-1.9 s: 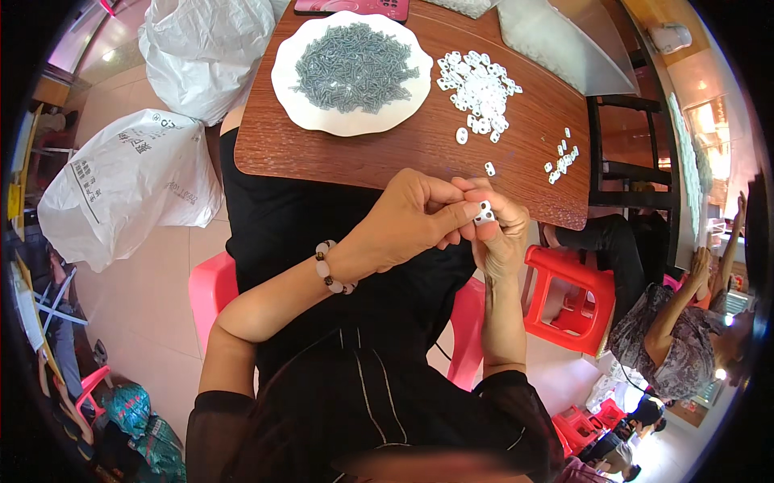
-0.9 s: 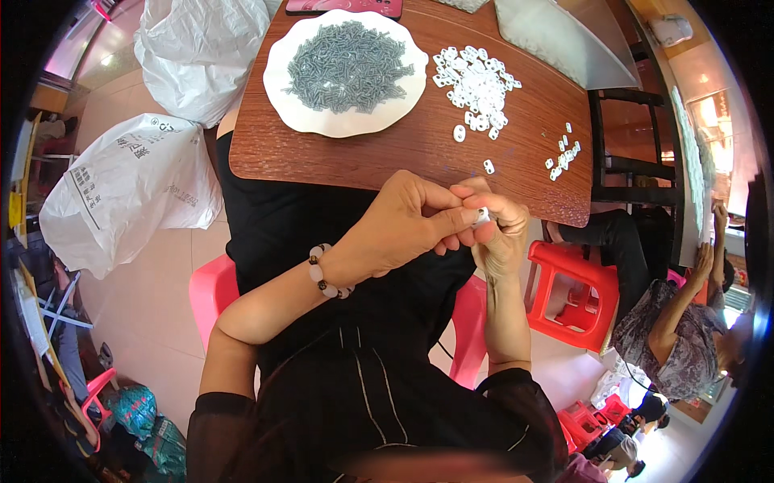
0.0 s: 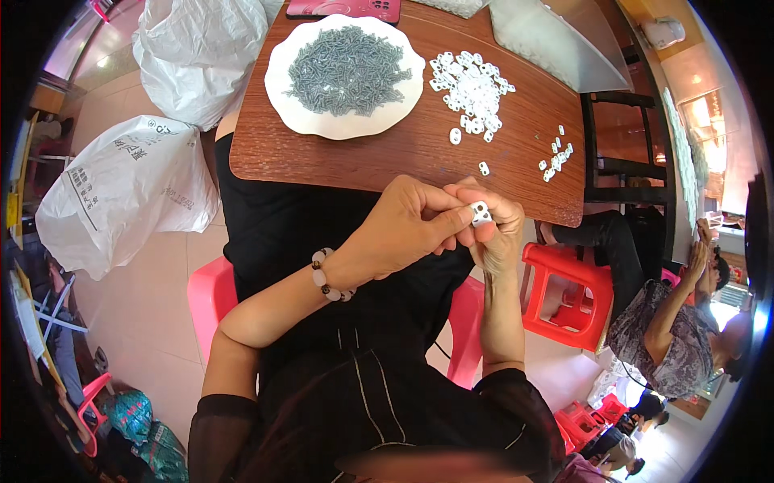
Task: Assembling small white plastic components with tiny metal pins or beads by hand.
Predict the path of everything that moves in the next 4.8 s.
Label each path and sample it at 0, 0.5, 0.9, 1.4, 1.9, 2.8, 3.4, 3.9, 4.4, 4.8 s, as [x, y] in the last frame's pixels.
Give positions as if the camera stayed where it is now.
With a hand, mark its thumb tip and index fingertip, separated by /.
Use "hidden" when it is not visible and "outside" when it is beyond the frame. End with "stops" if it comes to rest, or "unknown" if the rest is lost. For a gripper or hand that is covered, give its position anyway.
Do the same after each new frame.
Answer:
white oval plastic housing with holes: [480, 214] [482, 216] [479, 210] [485, 194] [473, 181] [496, 180] [490, 182] [488, 179] [487, 182] [484, 186]
left hand: [474, 214]/[471, 232] [475, 216]/[476, 233] [469, 211]/[473, 226] [476, 198]/[484, 207] [462, 180]/[472, 192] [491, 178]/[487, 195] [485, 184]/[480, 200] [483, 178]/[480, 197] [479, 185]/[478, 196] [478, 188]/[480, 194]
right hand: [491, 233]/[460, 194] [491, 231]/[461, 201] [488, 224]/[460, 201] [501, 205]/[464, 179] [494, 190]/[460, 159] [516, 184]/[482, 156] [510, 182]/[477, 165] [517, 181]/[473, 156] [505, 181]/[471, 163] [504, 183]/[471, 171]

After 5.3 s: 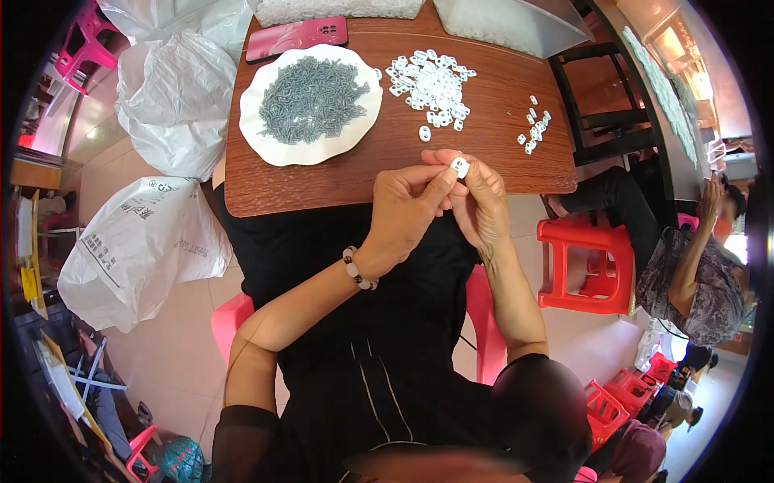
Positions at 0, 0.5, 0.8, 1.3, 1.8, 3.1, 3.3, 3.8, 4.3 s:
white oval plastic housing with holes: [460, 168] [461, 171] [460, 173] [450, 165] [446, 165] [443, 171] [445, 174] [456, 184] [456, 186]
left hand: [453, 174]/[463, 176] [455, 183]/[470, 189] [456, 185]/[471, 191] [444, 175]/[457, 176] [442, 177]/[453, 175] [439, 181]/[448, 180] [440, 183]/[448, 182] [448, 191]/[456, 203] [447, 192]/[454, 209]
right hand: [478, 161]/[442, 157] [482, 156]/[438, 169] [479, 155]/[437, 170] [477, 163]/[452, 158] [460, 168]/[457, 167] [470, 161]/[455, 172] [471, 163]/[449, 171] [476, 165]/[430, 172] [478, 169]/[442, 184]

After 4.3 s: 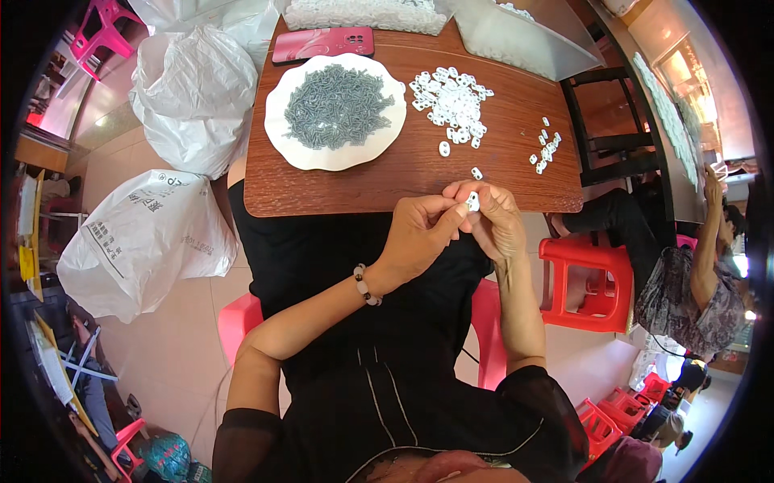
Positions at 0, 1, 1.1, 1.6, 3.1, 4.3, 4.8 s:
white oval plastic housing with holes: [473, 202] [504, 143] [511, 130] hidden hidden hidden hidden
small white plastic insert: [476, 173] [476, 173] [476, 173] [476, 173] [471, 170] [466, 174] [459, 173]
left hand: [465, 207]/[470, 223] [431, 174]/[427, 180] [431, 174]/[428, 181] [431, 183]/[430, 189] [437, 188]/[436, 187] [354, 115]/[353, 106] [365, 109]/[362, 112]
right hand: [495, 187]/[460, 198] [499, 142]/[485, 134] [507, 127]/[494, 120] [558, 3]/[553, 5] [479, 173]/[482, 162] [470, 175]/[470, 173] [462, 177]/[464, 170]

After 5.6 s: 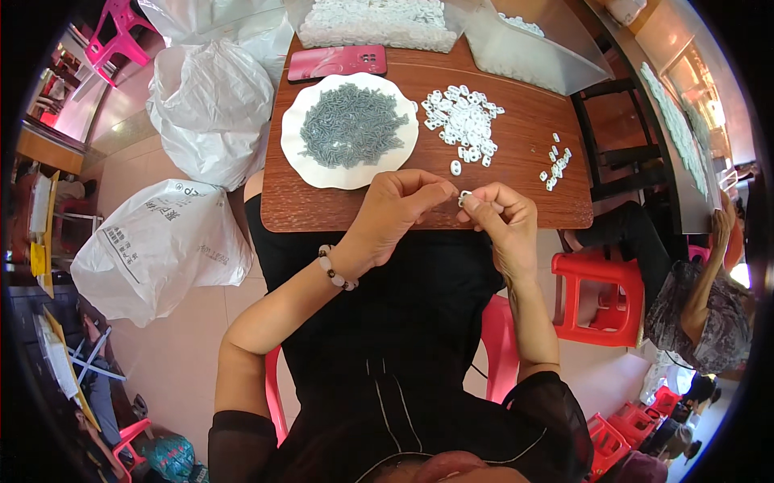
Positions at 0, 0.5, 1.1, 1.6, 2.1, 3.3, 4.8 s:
left hand: [446, 190]/[453, 192] [453, 193]/[458, 197] [455, 198]/[459, 200] [454, 194]/[458, 198] [454, 196]/[456, 198] [457, 204]/[460, 206] [443, 201]/[444, 203]

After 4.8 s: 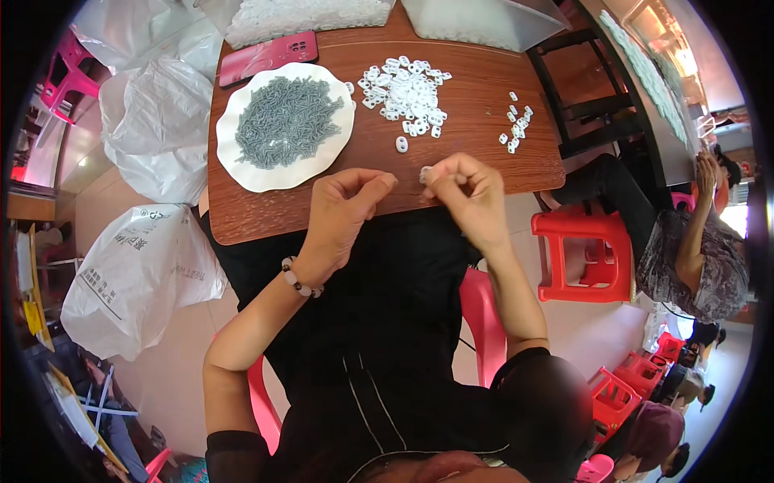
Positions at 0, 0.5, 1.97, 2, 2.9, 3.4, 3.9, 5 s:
small white plastic insert: [426, 175] [523, 134] hidden hidden hidden hidden hidden hidden
small white plastic insert: [435, 132] [435, 132] [429, 139] [429, 140] [426, 150] [394, 181] stops
left hand: [390, 182]/[393, 184] [377, 169]/[383, 177] [383, 180]/[386, 184] [383, 180]/[386, 184] [380, 180]/[386, 185] [381, 174]/[387, 178] [380, 175]/[387, 178] [389, 182]/[392, 184]
right hand: [431, 173]/[431, 179] [526, 135]/[529, 134] [435, 144]/[445, 140] [435, 145]/[444, 142] [433, 146]/[432, 146] [400, 177]/[400, 179] [403, 177]/[401, 184] [405, 179]/[408, 186]

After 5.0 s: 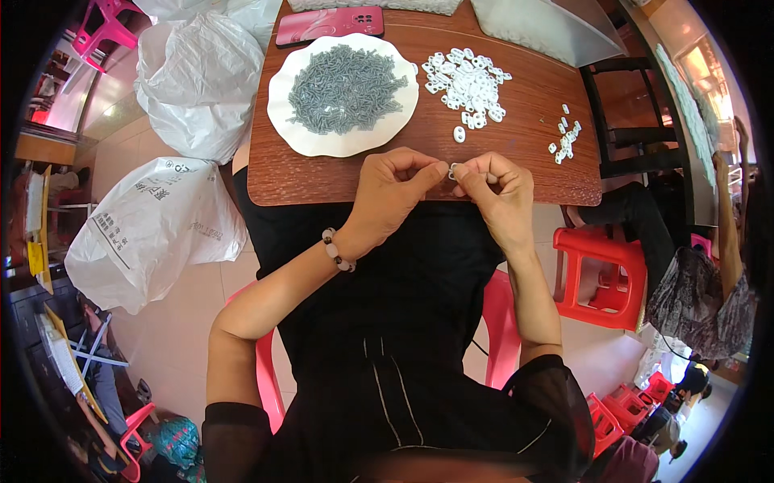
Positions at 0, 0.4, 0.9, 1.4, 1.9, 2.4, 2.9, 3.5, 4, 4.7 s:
small white plastic insert: [455, 171] [454, 171] [456, 171] [451, 177] [452, 171] [454, 170] [453, 171] [450, 172] [461, 166] [481, 140]
left hand: [444, 169]/[445, 171] [444, 168]/[444, 174] [443, 168]/[444, 175] [442, 171]/[440, 177] [440, 162]/[441, 177] [444, 164]/[443, 176] [442, 165]/[442, 174] [441, 170]/[438, 177] [435, 161]/[439, 172] [446, 185]/[447, 182]
right hand: [459, 169]/[460, 177] [459, 169]/[459, 178] [461, 169]/[460, 177] [454, 175]/[457, 184] [458, 170]/[457, 178] [461, 169]/[458, 177] [460, 168]/[458, 177] [456, 171]/[454, 177] [469, 166]/[466, 172] [488, 144]/[494, 149]

